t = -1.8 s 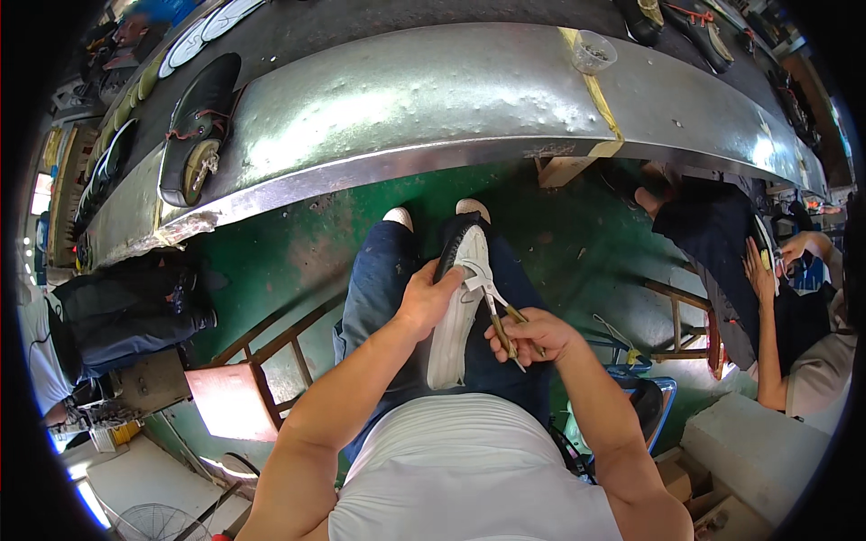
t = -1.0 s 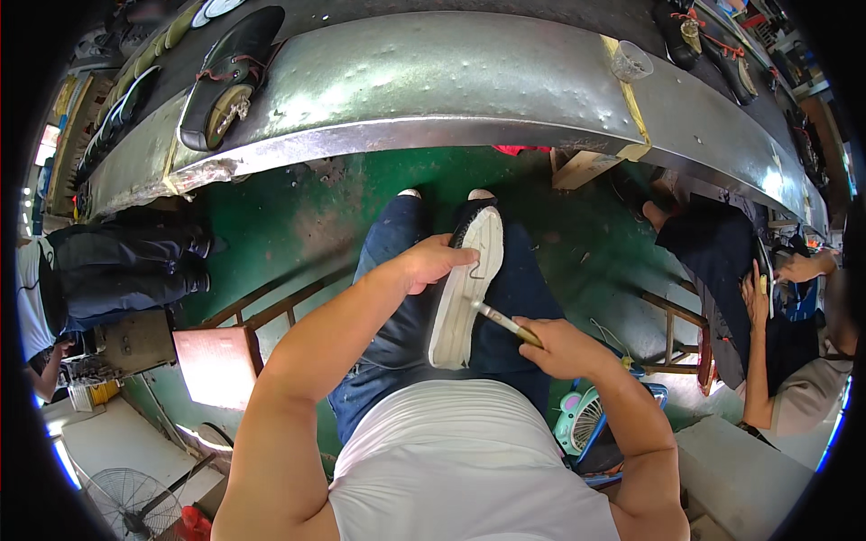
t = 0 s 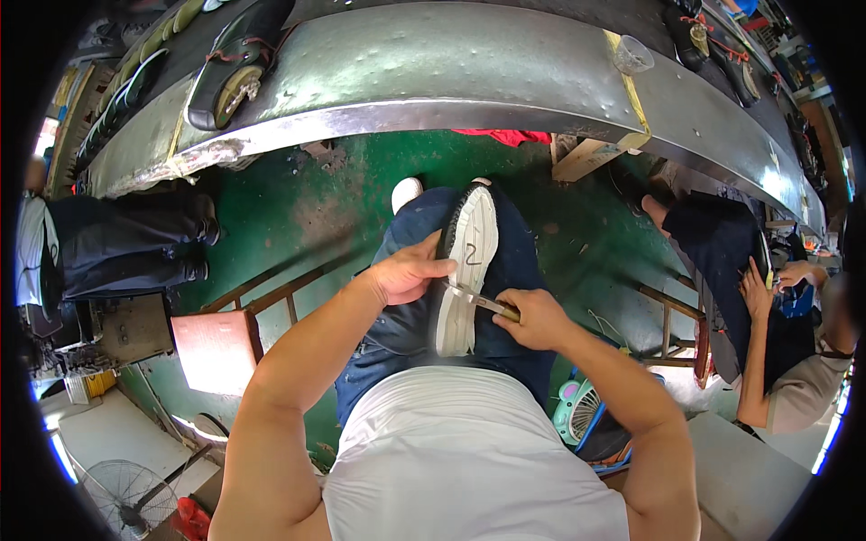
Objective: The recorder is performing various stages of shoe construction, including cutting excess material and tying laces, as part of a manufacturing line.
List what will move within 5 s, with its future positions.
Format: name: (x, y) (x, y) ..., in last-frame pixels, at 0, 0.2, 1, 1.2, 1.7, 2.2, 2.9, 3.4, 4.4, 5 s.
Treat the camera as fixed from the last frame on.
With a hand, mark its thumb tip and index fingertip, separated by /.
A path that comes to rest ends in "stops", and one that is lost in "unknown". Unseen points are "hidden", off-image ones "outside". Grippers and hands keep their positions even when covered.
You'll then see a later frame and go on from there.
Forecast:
black shoe with black laces and white sole: (464, 270) (473, 268) (474, 269) (477, 266) (473, 268) (479, 271) (473, 268) (473, 264) (453, 251) (456, 248)
yellow-handled lasting pliers: (484, 302) (496, 309) (495, 331) (492, 335) (486, 353) (494, 352) (499, 270) (525, 207) (575, 84) (575, 84)
left hand: (464, 255)/(469, 231) (479, 270)/(475, 230) (474, 268)/(455, 227) (472, 292)/(455, 239) (469, 280)/(445, 234) (471, 309)/(446, 252) (465, 322)/(436, 255) (478, 246)/(467, 230) (399, 284)/(409, 257) (416, 305)/(409, 316)
right hand: (496, 320)/(499, 306) (511, 331)/(514, 312) (514, 350)/(517, 334) (513, 356)/(517, 340) (520, 362)/(518, 347) (527, 368)/(529, 359) (507, 291)/(517, 298) (529, 233)/(528, 246) (488, 286)/(494, 278) (477, 244)/(484, 252)

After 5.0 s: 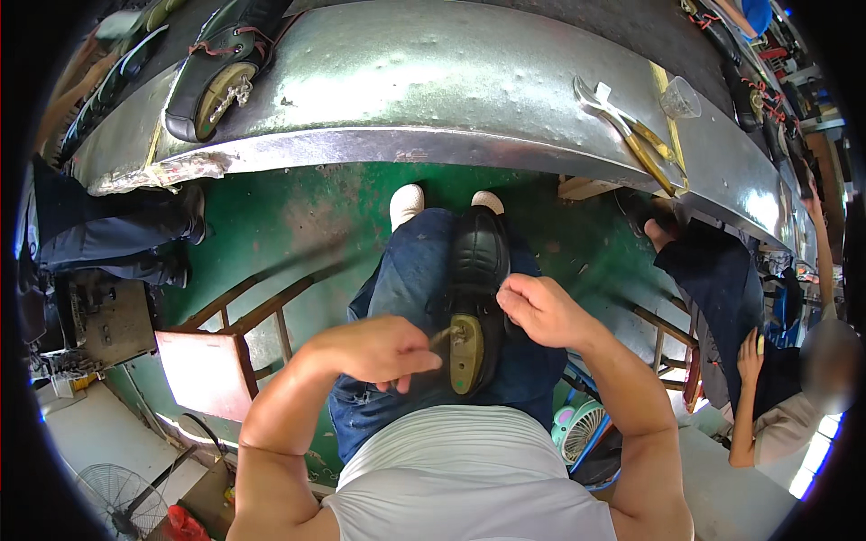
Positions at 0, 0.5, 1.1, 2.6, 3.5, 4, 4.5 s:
black shoe with black laces and white sole: (476, 298) (480, 301) (481, 300) (478, 290) (473, 291) (450, 302) (474, 134)
left hand: (429, 357)/(420, 365) (485, 288)/(486, 290) (485, 295)/(481, 306) (465, 296)/(483, 287) (458, 358)/(442, 307) (426, 336)/(411, 256) (452, 122)/(434, 20)
right hand: (500, 298)/(505, 303) (521, 223)/(534, 250) (502, 219)/(490, 222) (467, 306)/(464, 303) (525, 321)/(532, 315) (571, 291)/(580, 273) (605, 144)/(629, 113)

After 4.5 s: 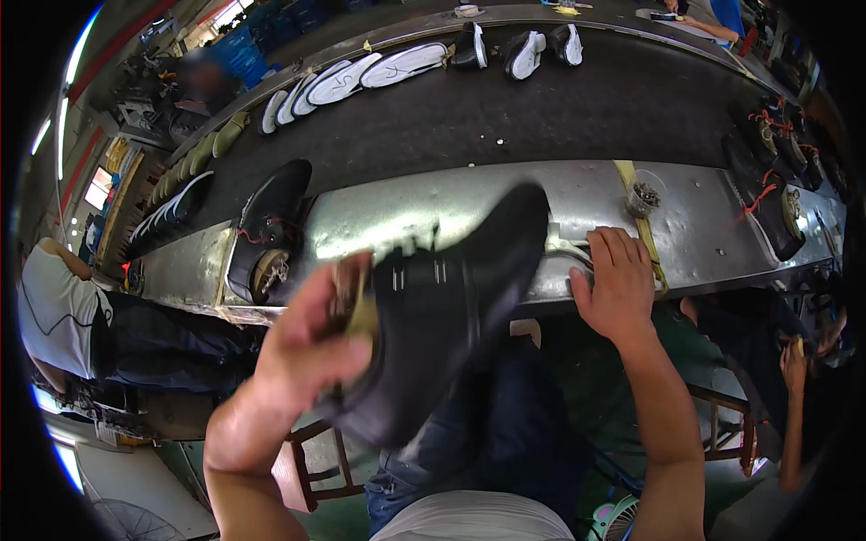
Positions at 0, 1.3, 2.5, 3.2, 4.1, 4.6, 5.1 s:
black shoe with black laces and white sole: (433, 314) (473, 112) stops
black shoe with red laces and white sole: (268, 233) (270, 265) (497, 432) (472, 441) (421, 449) (426, 440) (421, 434)
yellow-handled lasting pliers: (574, 253) (570, 320) (548, 389) (541, 456) (456, 442) (450, 436) (446, 406)
left hand: (368, 347)/(370, 255) (274, 287)/(269, 281) (463, 464)/(445, 463) (491, 413)/(496, 364) (403, 418)/(402, 388) (404, 396)/(407, 372) (394, 421)/(404, 374)
right hand: (577, 274)/(595, 234) (570, 356)/(588, 316) (525, 425)/(549, 397) (537, 485)/(538, 466) (463, 457)/(464, 447) (468, 466)/(477, 459) (437, 448)/(462, 422)

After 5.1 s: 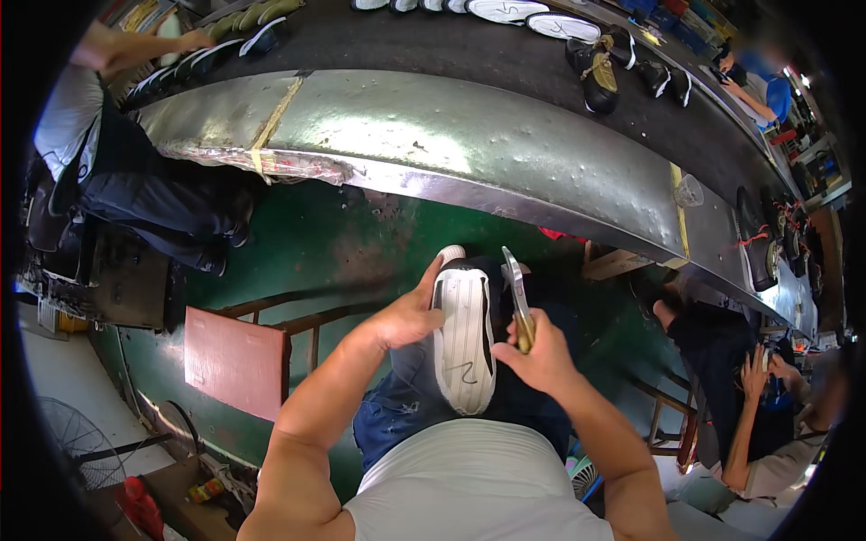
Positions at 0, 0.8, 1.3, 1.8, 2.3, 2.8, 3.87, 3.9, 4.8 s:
black shoe with red laces and white sole: (463, 335) (514, 350) (525, 357) (520, 348) (521, 346) (529, 350) (520, 350) (520, 349) (535, 329)
yellow-handled lasting pliers: (520, 300) (569, 379) (531, 373) (547, 344) (537, 344) (552, 366) (535, 353) (533, 356) (569, 387)
left hand: (447, 314)/(460, 270) (491, 376)/(504, 332) (509, 360)/(510, 340) (495, 337)/(493, 325) (501, 343)/(495, 327) (512, 363)/(523, 330) (501, 366)/(483, 336) (501, 368)/(483, 335) (522, 332)/(524, 276)
right hand: (493, 346)/(516, 325) (564, 414)/(565, 403) (552, 404)/(554, 388) (562, 365)/(568, 342) (567, 361)/(567, 348) (565, 386)/(564, 377) (542, 375)/(543, 383) (546, 374)/(543, 384) (557, 411)/(553, 394)

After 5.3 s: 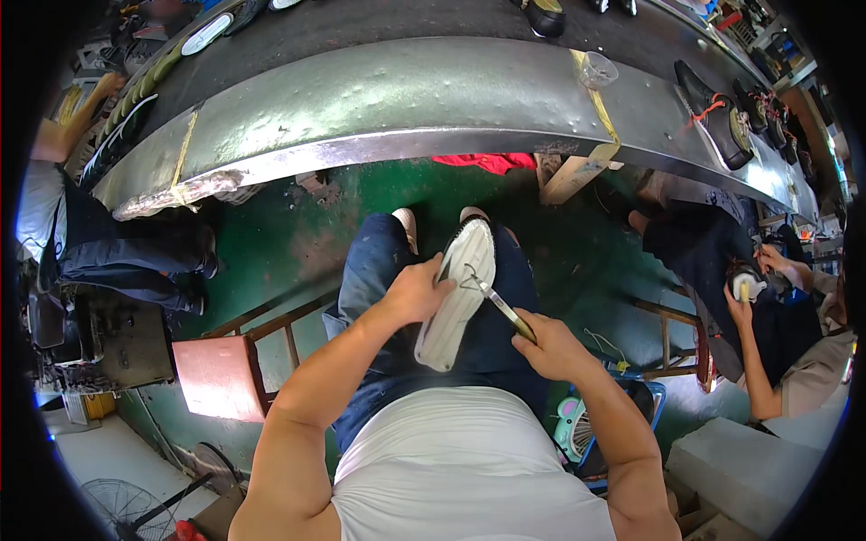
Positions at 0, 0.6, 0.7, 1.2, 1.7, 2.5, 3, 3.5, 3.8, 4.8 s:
black shoe with red laces and white sole: (455, 292) (458, 293) (458, 293) (466, 292) (468, 294) (462, 295) (471, 299) (476, 297) (467, 291) (453, 292)
yellow-handled lasting pliers: (503, 307) (483, 276) (485, 284) (497, 312) (497, 257) (482, 320) (498, 346) (498, 361) (516, 339) (540, 107)
left hand: (453, 286)/(438, 254) (441, 242)/(455, 254) (441, 244)/(459, 252) (476, 258)/(478, 251) (485, 265)/(465, 251) (483, 258)/(471, 254) (469, 317)/(458, 261) (461, 329)/(442, 273) (456, 331)/(433, 276) (425, 251)/(451, 262)
right hand: (517, 341)/(516, 313) (501, 299)/(512, 297) (496, 309)/(506, 306) (505, 324)/(487, 333) (506, 273)/(519, 286) (500, 338)/(499, 320) (513, 367)/(518, 364) (511, 382)/(503, 387) (521, 360)/(521, 366) (485, 269)/(500, 225)

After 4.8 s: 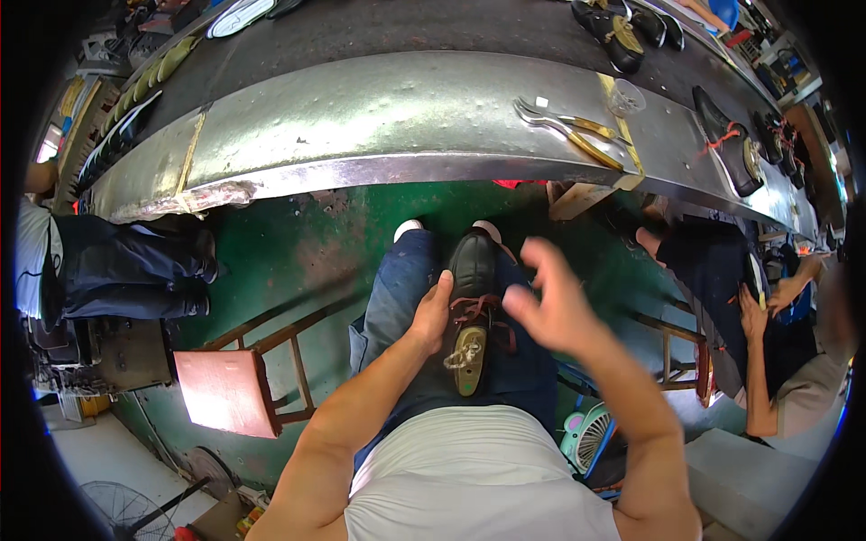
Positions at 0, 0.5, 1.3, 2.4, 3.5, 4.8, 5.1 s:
black shoe with red laces and white sole: (471, 311) (472, 299) (467, 294) (471, 297) (473, 302) (639, 54) (634, 48)
left hand: (445, 270)/(468, 280) (479, 303)/(479, 298) (469, 299)/(475, 302) (458, 281)/(475, 282) (429, 327)/(434, 323) (482, 33)/(474, 37) outside
right hand: (511, 295)/(526, 250) (528, 274)/(532, 279) (497, 354)/(494, 338) (488, 265)/(490, 264) (526, 314)/(528, 304) (655, 57)/(664, 50) (649, 80)/(672, 64)

